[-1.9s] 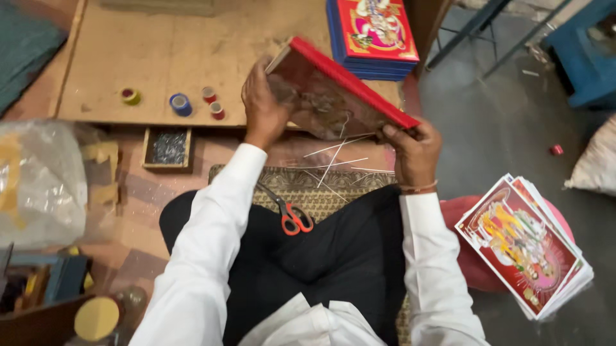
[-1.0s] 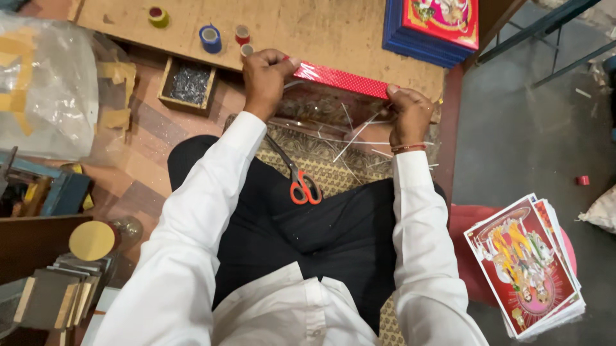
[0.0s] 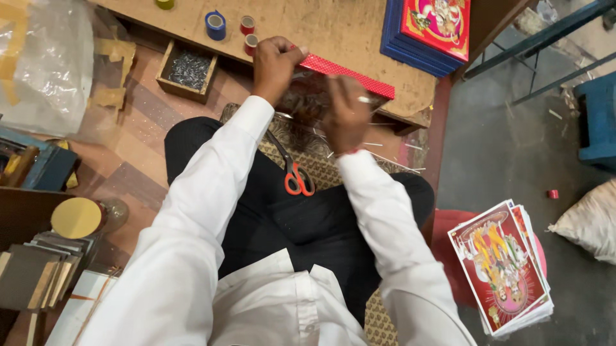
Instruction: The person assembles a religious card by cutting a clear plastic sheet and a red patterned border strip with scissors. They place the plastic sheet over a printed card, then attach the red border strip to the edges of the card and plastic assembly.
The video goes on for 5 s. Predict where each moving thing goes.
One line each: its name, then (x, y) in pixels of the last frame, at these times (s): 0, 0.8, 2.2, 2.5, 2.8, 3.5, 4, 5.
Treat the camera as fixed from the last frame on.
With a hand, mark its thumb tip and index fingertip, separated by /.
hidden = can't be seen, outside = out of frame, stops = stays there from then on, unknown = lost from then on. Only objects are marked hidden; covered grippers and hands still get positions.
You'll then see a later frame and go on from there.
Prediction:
plastic-covered picture card with red dotted border: (332, 90) (334, 94) (349, 99) (351, 97) (352, 99) (352, 99) (377, 84) (354, 97)
left hand: (307, 47)/(297, 57) (307, 50)/(301, 58) (326, 66)/(309, 84) (325, 64)/(311, 85) (326, 67)/(315, 84) (333, 63)/(326, 71) (355, 48)/(349, 61) (323, 71)/(320, 84)
right hand: (341, 101)/(337, 79) (381, 102)/(376, 91) (373, 92)/(363, 77) (373, 83)/(371, 75) (375, 89)/(370, 83) (362, 99)/(361, 87) (204, 84)/(201, 78) (147, 87)/(138, 75)

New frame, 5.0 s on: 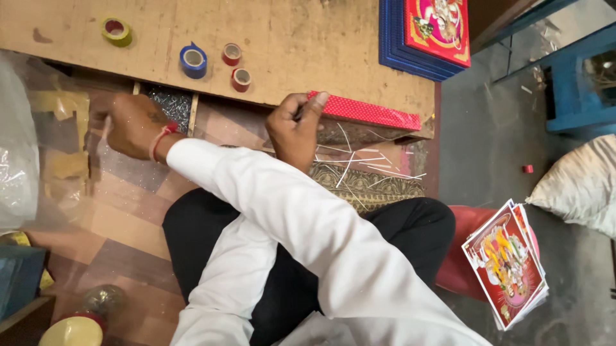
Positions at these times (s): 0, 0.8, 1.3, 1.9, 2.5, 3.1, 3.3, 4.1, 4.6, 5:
plastic-covered picture card with red dotted border: (360, 121) (344, 120) (343, 124) (349, 125) (351, 125) (348, 126) (350, 127) (350, 122) stops
left hand: (323, 95)/(319, 107) (303, 95)/(301, 104) (306, 99)/(304, 110) (308, 102)/(302, 107) (313, 101)/(304, 106) (309, 98)/(301, 108) (308, 97)/(299, 111) (316, 91)/(306, 107) (318, 90)/(308, 107) (321, 90)/(309, 106)
right hand: (105, 125)/(90, 112) (379, 118)/(382, 115) (370, 115)/(374, 117) (378, 103)/(381, 105) (370, 85)/(368, 87) (398, 118)/(398, 113) (373, 134)/(376, 130) (380, 118)/(384, 115) (378, 117)/(382, 114) (379, 110)/(382, 109)

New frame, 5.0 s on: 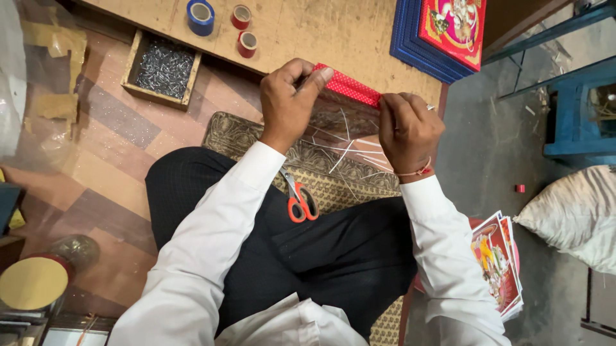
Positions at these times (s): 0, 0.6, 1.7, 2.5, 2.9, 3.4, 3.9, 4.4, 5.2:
plastic-covered picture card with red dotted border: (356, 104) (358, 106) (356, 106) (346, 106) (333, 112) (330, 110) (318, 102) (321, 104) (335, 106)
left hand: (328, 70)/(314, 86) (331, 70)/(319, 83) (332, 76)/(316, 89) (308, 73)/(302, 75) (308, 84)/(308, 70) (319, 92)/(328, 87) (286, 72)/(281, 56) (303, 73)/(290, 44) (330, 85)/(345, 73)
right hand: (384, 100)/(387, 98) (378, 105)/(381, 102) (380, 99)/(381, 101) (392, 124)/(391, 112) (355, 114)/(358, 101) (339, 101)/(343, 89) (372, 100)/(374, 91) (382, 93)/(376, 86) (299, 122)/(307, 122)

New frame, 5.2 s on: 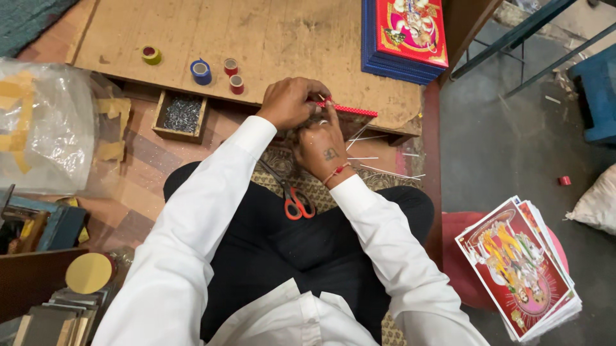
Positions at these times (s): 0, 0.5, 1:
right hand: (296, 142)/(303, 142) (288, 154)/(298, 141) (291, 154)/(303, 144)

